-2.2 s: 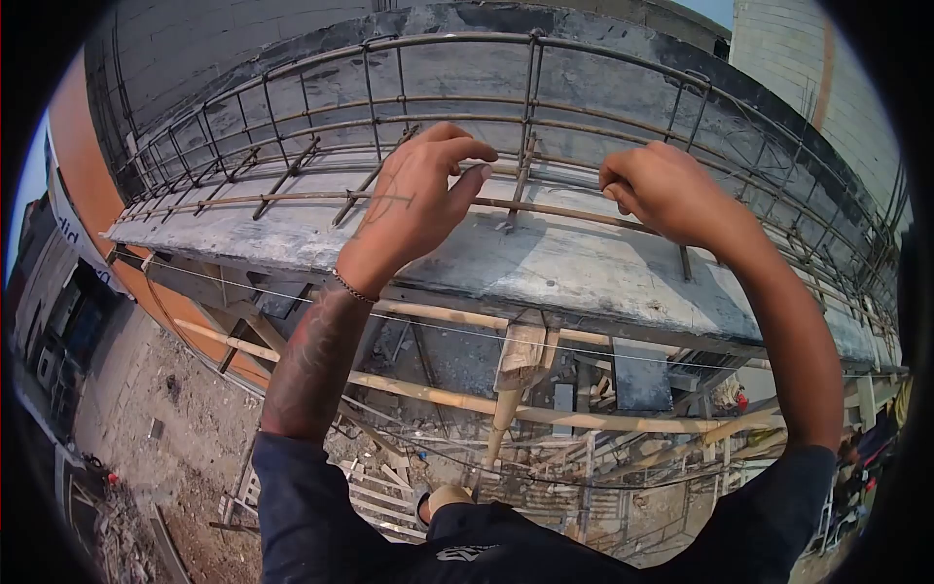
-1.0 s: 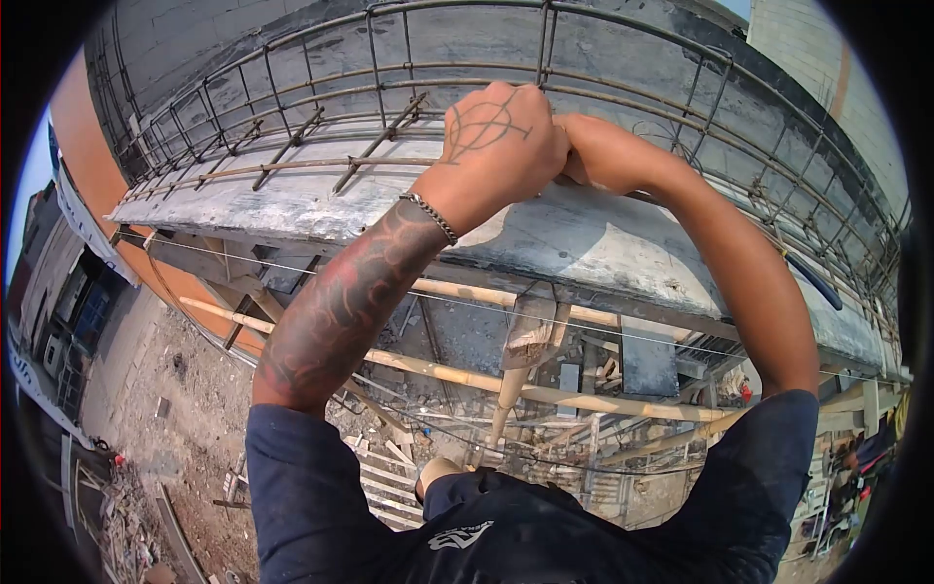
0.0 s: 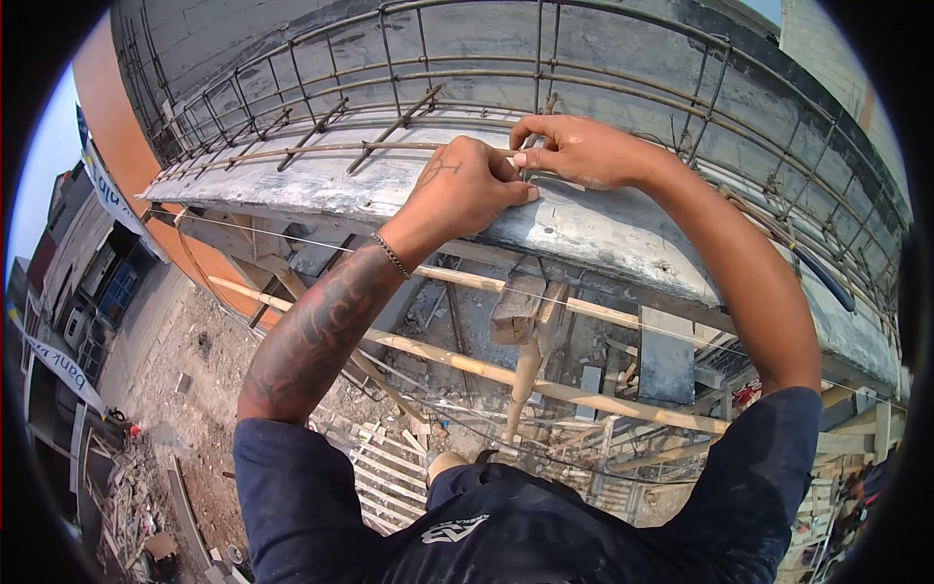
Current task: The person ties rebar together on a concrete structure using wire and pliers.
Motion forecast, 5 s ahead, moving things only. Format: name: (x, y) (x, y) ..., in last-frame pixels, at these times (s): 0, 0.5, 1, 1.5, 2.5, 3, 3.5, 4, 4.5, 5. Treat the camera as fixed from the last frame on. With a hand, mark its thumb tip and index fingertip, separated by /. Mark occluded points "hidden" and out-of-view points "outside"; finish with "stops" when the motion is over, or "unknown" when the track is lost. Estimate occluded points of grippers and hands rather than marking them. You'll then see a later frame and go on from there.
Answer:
steel pincer pliers with dark blue handles: (797, 251) (797, 251) (797, 251) (797, 251) (797, 251) (797, 251) (797, 251) (797, 251) (797, 251) (779, 233)
looped length of thin dark tie wire: (657, 145) (659, 142) (643, 140) (636, 141) (635, 144) (627, 100) (562, 17) (558, 88) (531, 97) (553, 108)
left hand: (531, 193)/(505, 191) (512, 190)/(494, 186) (489, 167)/(479, 160) (491, 152)/(482, 144) (499, 159)/(497, 145) (508, 150)/(511, 143) (518, 156)/(528, 139) (514, 157)/(514, 130) (517, 141)/(503, 146) (498, 145)/(501, 139)
right hand: (513, 162)/(518, 149) (518, 168)/(518, 148) (523, 167)/(522, 144) (527, 165)/(525, 152) (528, 167)/(522, 151) (538, 159)/(534, 146) (513, 115)/(522, 113) (476, 193)/(481, 179) (797, 234)/(808, 210) (804, 254)/(805, 235)

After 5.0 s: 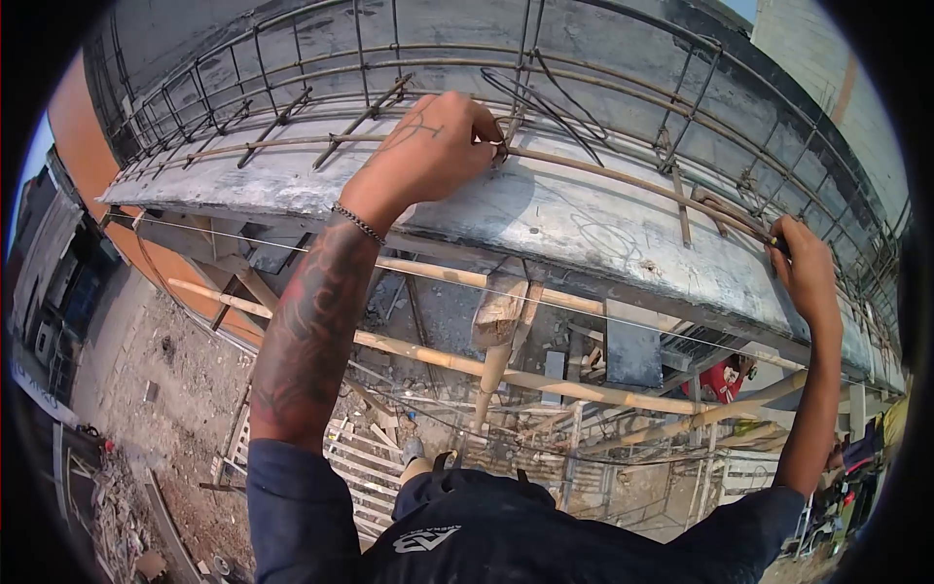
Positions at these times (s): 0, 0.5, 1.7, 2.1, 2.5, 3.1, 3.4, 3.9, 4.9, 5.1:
steel pincer pliers with dark blue handles: (756, 231) (705, 101) (546, 46) (523, 53) (517, 49) (503, 45) (506, 33) (525, 29) (550, 24) (593, 38)
left hand: (478, 140)/(480, 133) (477, 41)/(491, 38) outside/(551, 7) (523, 0)/(543, 27) (541, 10)/(555, 5) (566, 41)/(537, 66) (559, 35)/(538, 63) (579, 54)/(549, 65) (596, 48)/(573, 73) (620, 62)/(585, 84)
right hand: (780, 251)/(782, 234) (757, 129)/(754, 112) outside outside outside outside outside outside outside outside

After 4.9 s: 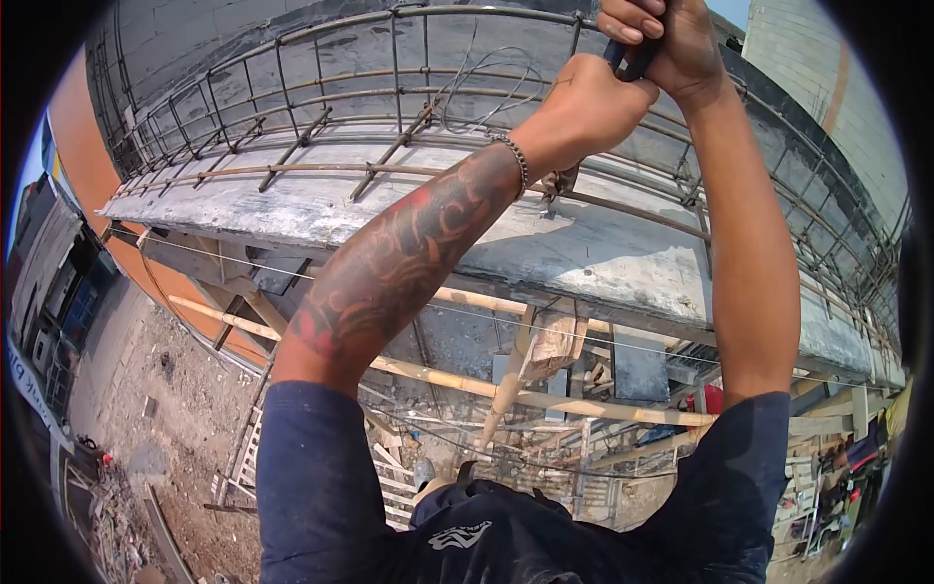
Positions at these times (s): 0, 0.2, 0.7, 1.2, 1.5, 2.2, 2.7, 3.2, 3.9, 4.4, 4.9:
steel pincer pliers with dark blue handles: (616, 73) (649, 86) (643, 117) (616, 92) (621, 95) (650, 112) (619, 97) (594, 80) (555, 57) (562, 89) (568, 117)
left hand: (648, 96)/(626, 119) (666, 109)/(634, 128) (694, 147)/(655, 162) (661, 99)/(651, 130) (675, 143)/(645, 149) (682, 162)/(648, 160) (655, 133)/(624, 145) unknown
right hand: outside outside/(682, 14) (741, 4)/(707, 22) outside outside (752, 33)/(711, 41) outside/(656, 4) unknown

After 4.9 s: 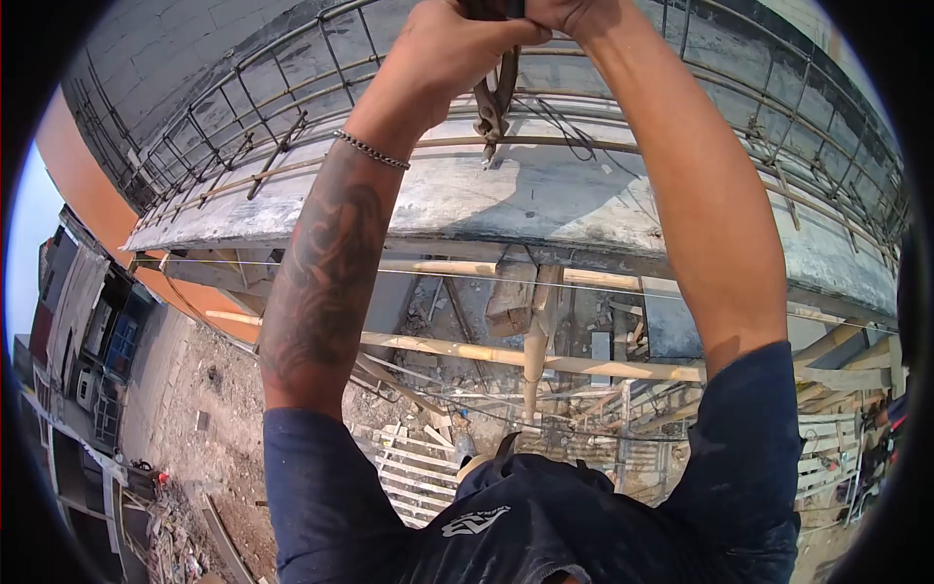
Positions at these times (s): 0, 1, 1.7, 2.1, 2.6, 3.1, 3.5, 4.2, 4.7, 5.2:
steel pincer pliers with dark blue handles: (498, 66) (695, 46) (884, 203) (874, 228) (862, 252) (862, 245) stops
looped length of thin dark tie wire: (566, 128) (625, 89) (870, 302) (596, 483) (629, 444) (678, 423) (729, 413) (767, 387) (728, 399) (678, 382)
left hand: (540, 1)/(528, 5) (615, 91)/(610, 80) (864, 334)/(838, 304) (615, 463)/(607, 475) (650, 419)/(655, 431) (688, 409)/(692, 421) (746, 386)/(748, 401) (778, 360)/(782, 375) (732, 394)/(720, 411) (666, 356)/(672, 363)

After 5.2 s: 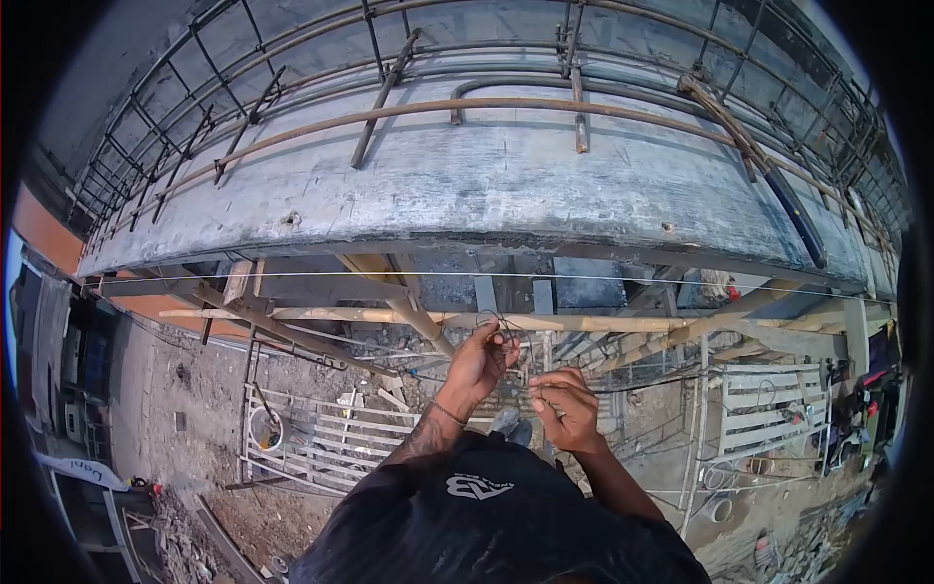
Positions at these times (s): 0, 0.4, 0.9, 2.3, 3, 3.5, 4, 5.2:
looped length of thin dark tie wire: (504, 347) (507, 385) (500, 379) (380, 101) (352, 101) (384, 110) (389, 102) (354, 126)
left hand: (487, 319)/(500, 326) (461, 343)/(484, 342) (448, 367)/(462, 382) (345, 106)/(350, 108) (328, 75)/(323, 89) (357, 114)/(354, 117) (372, 117)/(353, 97) (333, 166)/(346, 152)
right hand: (535, 399)/(535, 392) (530, 417)/(525, 406) (598, 293)/(586, 269) (423, 85)/(433, 87) (429, 88)/(434, 97) (401, 94)/(390, 87) (397, 99)/(384, 107) (384, 142)/(372, 125)

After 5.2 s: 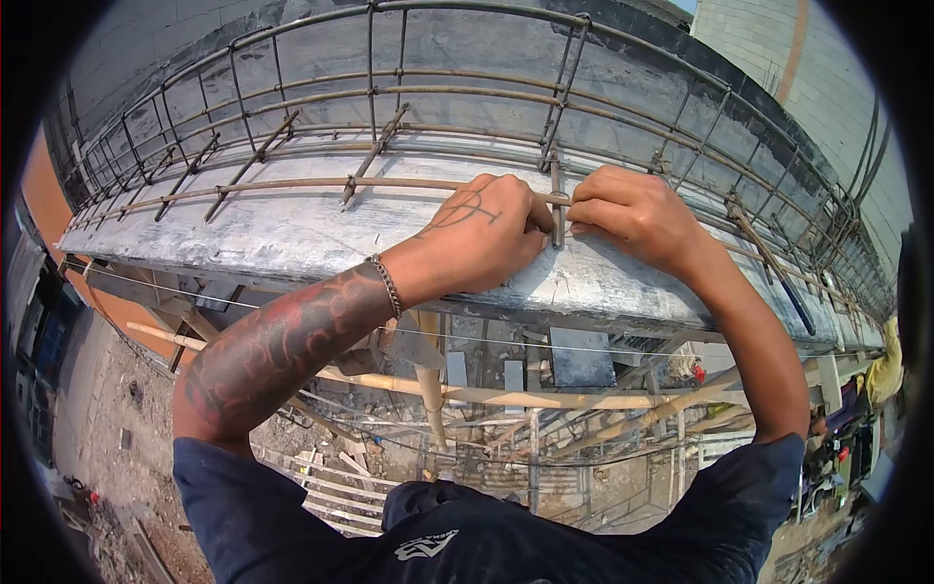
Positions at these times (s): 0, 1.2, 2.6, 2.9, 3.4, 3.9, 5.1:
looped length of thin dark tie wire: (560, 209) (561, 206) (559, 204) (568, 204) (659, 215) (588, 210) (565, 197)
left hand: (537, 239)/(536, 227) (539, 217)/(535, 211) (528, 215)/(542, 194) (528, 222)/(544, 207) (539, 215)/(541, 205) (536, 219)/(538, 207) (533, 204)/(535, 197)
right hand: (583, 232)/(581, 215) (579, 219)/(577, 209) (568, 211)/(559, 194) (566, 211)/(561, 197) (583, 207)/(598, 221) (585, 197)/(596, 197) (568, 215)/(564, 201)

